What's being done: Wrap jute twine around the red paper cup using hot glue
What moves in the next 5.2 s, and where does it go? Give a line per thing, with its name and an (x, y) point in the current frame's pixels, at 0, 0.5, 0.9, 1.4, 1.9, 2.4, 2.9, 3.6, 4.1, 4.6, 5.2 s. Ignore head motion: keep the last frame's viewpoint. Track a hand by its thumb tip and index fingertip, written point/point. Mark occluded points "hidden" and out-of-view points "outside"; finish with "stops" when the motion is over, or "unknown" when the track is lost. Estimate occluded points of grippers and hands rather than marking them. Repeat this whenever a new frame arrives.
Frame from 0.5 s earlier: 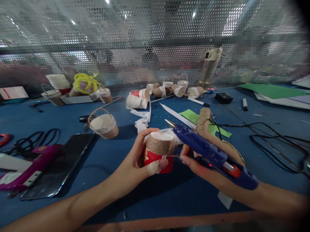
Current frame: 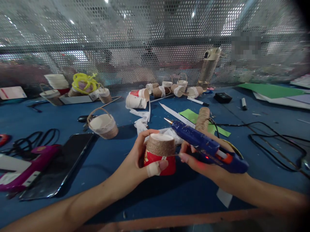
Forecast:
red paper cup wrapped with twine: (160, 155) (161, 156) (162, 157) (162, 159) (162, 156) (161, 155) (166, 157) stops
blue hot glue gun: (204, 144) (203, 144) (202, 144) (202, 145) (201, 143) (203, 146) (200, 143) (195, 141) (195, 141) (197, 141) (198, 141)
left hand: (166, 161)/(158, 136) (167, 162)/(160, 136) (166, 163)/(160, 136) (164, 166)/(162, 136) (168, 165)/(163, 135) (163, 161)/(161, 132) (167, 165)/(164, 140) (169, 160)/(163, 144) stops
right hand: (180, 156)/(188, 156) (180, 155)/(186, 155) (180, 156)/(189, 155) (181, 158)/(189, 155) (179, 154)/(187, 151) (181, 155)/(188, 149) (177, 159)/(179, 139) (171, 160)/(175, 149) (174, 160)/(182, 151) (174, 159)/(183, 155) (175, 159)/(186, 156)

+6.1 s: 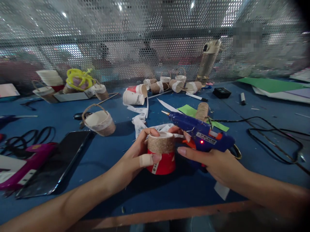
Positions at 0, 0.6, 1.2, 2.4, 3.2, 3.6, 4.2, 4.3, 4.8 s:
red paper cup wrapped with twine: (161, 154) (156, 150) (153, 146) (148, 145) stops
blue hot glue gun: (201, 133) (216, 125) (262, 113) (218, 164) (219, 164) (220, 165) (220, 163) (221, 164) (217, 155)
left hand: (162, 157)/(158, 139) (167, 156)/(157, 130) (152, 143)/(157, 129) (150, 149)/(148, 123) (152, 150)/(147, 123) (149, 149)/(145, 120) (149, 148)/(151, 128) (149, 149)/(152, 127) (147, 147)/(150, 123)
right hand: (176, 148)/(181, 141) (189, 137)/(198, 139) (207, 131)/(225, 135) (201, 159)/(215, 162) unknown

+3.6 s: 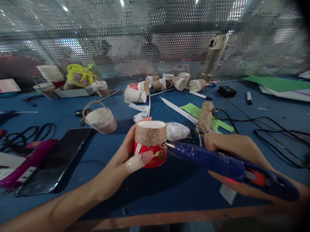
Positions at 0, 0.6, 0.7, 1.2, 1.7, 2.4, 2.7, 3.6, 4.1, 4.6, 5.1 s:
red paper cup wrapped with twine: (151, 144) (150, 146) (150, 145) (149, 144) (159, 147) (163, 148) (163, 149) (163, 152) stops
blue hot glue gun: (227, 167) (227, 166) (228, 166) (224, 157) (223, 149) (214, 146) (211, 145) (210, 136) (207, 134) stops
left hand: (152, 149)/(148, 118) (153, 148)/(154, 127) (152, 149)/(155, 126) (151, 147)/(153, 122) (167, 155)/(156, 123) (174, 159)/(161, 127) (174, 161)/(162, 128) (175, 160)/(161, 132) (176, 161)/(161, 133) (172, 162)/(162, 133) (171, 164)/(163, 133)
right hand: (207, 156)/(216, 162) (208, 161)/(221, 162) (207, 162)/(222, 163) (206, 156)/(225, 162) (185, 162)/(194, 146) unknown

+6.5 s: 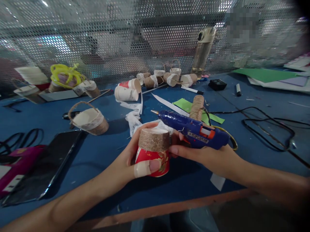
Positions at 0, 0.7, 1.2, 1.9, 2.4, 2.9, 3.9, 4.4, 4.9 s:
red paper cup wrapped with twine: (153, 152) (153, 151) (153, 149) (141, 146) (138, 145) (136, 142) (137, 139) (137, 139) (141, 141)
blue hot glue gun: (192, 130) (193, 132) (197, 132) (217, 141) (217, 160) (215, 161) (210, 154) (209, 151) (221, 132)
left hand: (161, 161)/(158, 126) (166, 161)/(160, 127) (161, 155)/(157, 126) (143, 153)/(149, 124) (141, 154)/(145, 118) (146, 154)/(141, 121) (143, 147)/(141, 117) (141, 146)/(143, 121) (141, 147)/(146, 122)
right hand: (166, 152)/(178, 140) (170, 152)/(183, 139) (169, 150)/(181, 144) (187, 151)/(198, 150) (188, 162)/(200, 164) (196, 154)/(206, 161) (187, 157)/(202, 157) (189, 153)/(203, 156) (187, 140)/(200, 146)

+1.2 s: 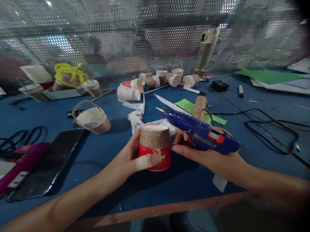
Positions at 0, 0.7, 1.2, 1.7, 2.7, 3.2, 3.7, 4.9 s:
red paper cup wrapped with twine: (155, 148) (143, 146) (141, 144) (139, 141) (140, 139) (140, 139) (144, 141) (153, 146)
blue hot glue gun: (200, 132) (220, 141) (219, 161) (217, 162) (212, 155) (212, 152) (224, 133) (203, 130)
left hand: (164, 154)/(159, 126) (146, 152)/(152, 124) (145, 153)/(148, 118) (149, 154)/(143, 120) (146, 147)/(144, 116) (144, 145)/(145, 121) (144, 147)/(149, 122) (157, 151)/(157, 127)
right hand: (171, 150)/(184, 145) (190, 152)/(200, 151) (190, 162)/(202, 164) (198, 155)/(208, 161) (189, 157)/(204, 158) (191, 153)/(205, 157) (189, 140)/(203, 147) (176, 145)/(184, 141)

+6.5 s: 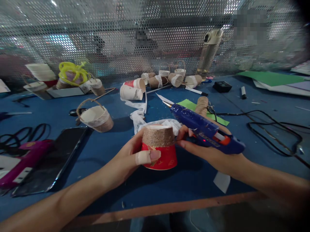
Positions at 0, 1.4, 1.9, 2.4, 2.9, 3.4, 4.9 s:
red paper cup wrapped with twine: (159, 148) (134, 124) (144, 137) (144, 137) (138, 132) (143, 137) (154, 136)
blue hot glue gun: (204, 128) (237, 155) (213, 133) (206, 104) (241, 112) (211, 123) (207, 137)
spool of jute twine: (202, 106) (202, 106) (202, 106) (195, 118) (198, 109) hidden (213, 118)
left hand: (162, 152)/(165, 130) (135, 124)/(137, 111) (144, 139)/(151, 120) (143, 140)/(150, 121) (135, 133)/(145, 117) (147, 144)/(150, 121) (151, 131)/(160, 123)
right hand: (178, 145)/(191, 138) (219, 153)/(222, 147) (195, 136)/(193, 121) (190, 112)/(189, 111) (202, 135)/(205, 127) (177, 140)/(177, 123) (175, 146)/(180, 140)

